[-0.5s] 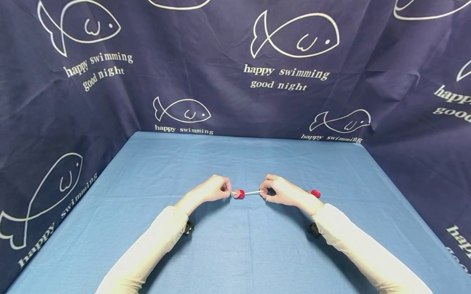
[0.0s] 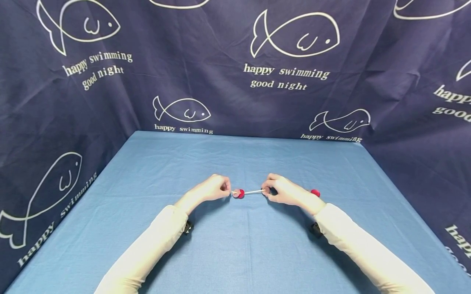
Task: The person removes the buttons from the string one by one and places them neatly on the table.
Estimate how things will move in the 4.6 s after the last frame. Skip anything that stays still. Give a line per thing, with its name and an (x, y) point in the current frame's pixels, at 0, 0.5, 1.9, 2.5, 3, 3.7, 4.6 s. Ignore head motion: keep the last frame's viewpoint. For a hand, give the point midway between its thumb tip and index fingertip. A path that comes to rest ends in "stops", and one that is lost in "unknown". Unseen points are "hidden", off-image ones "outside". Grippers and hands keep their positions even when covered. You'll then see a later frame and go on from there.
pink button: (264, 192) (268, 192) (273, 192) (275, 192) stops
right hand: (268, 193) (272, 193) (278, 195) (281, 196) (282, 197) (284, 196) (283, 192)

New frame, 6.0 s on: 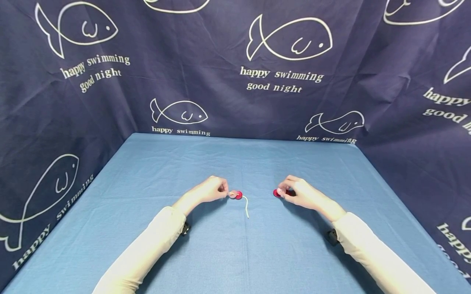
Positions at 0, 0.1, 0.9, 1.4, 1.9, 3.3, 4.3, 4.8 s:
pink button: (280, 192) (281, 192) (286, 193) (288, 192) (291, 192) (300, 192) (307, 192) (310, 192)
right hand: (284, 193) (285, 193) (291, 193) (293, 193) (296, 193) (304, 193) (311, 193) (314, 193)

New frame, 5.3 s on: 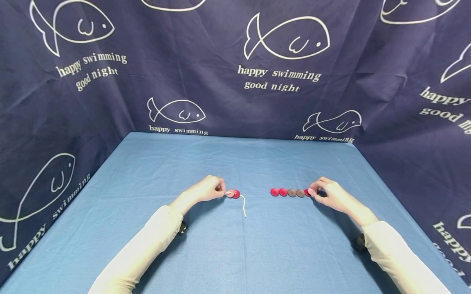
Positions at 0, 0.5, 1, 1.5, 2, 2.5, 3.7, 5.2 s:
right hand: (316, 192) (320, 193) (323, 193) (322, 193) (321, 193) (322, 194) (315, 187) (298, 186)

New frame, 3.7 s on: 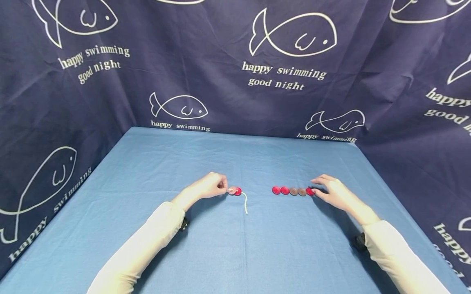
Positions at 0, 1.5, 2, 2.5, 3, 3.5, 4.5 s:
right hand: (318, 187) (300, 185) (292, 184) (285, 182) (280, 184) (273, 183) (263, 187)

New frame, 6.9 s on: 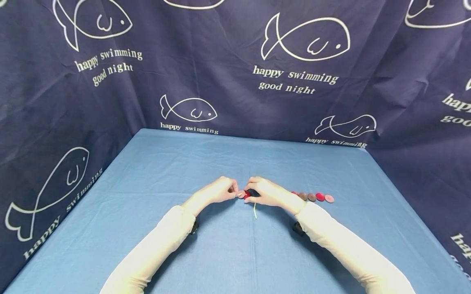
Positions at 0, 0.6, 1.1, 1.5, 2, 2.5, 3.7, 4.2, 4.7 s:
red button: (247, 195) (246, 195) (247, 195) (249, 192) (250, 190) (252, 189) (257, 191) (260, 192) (263, 192)
white string: (255, 207) (254, 207) (255, 206) (255, 205) (254, 202) (255, 201) (251, 192) stops
right hand: (249, 198) (249, 200) (250, 199) (250, 196) (253, 192) (255, 192) (260, 194) (263, 195) (266, 195)

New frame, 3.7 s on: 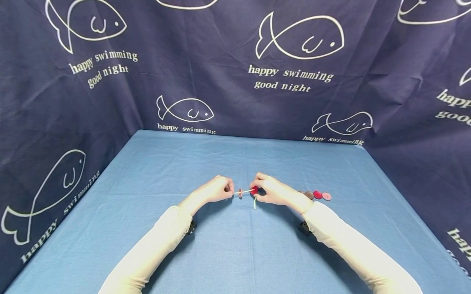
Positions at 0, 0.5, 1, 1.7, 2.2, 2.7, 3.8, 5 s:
red button: (254, 190) (257, 191) (260, 191) (264, 191) (266, 192) (268, 192) (272, 192) (278, 192)
right hand: (257, 193) (260, 194) (263, 194) (266, 194) (268, 194) (270, 194) (275, 194) (281, 194)

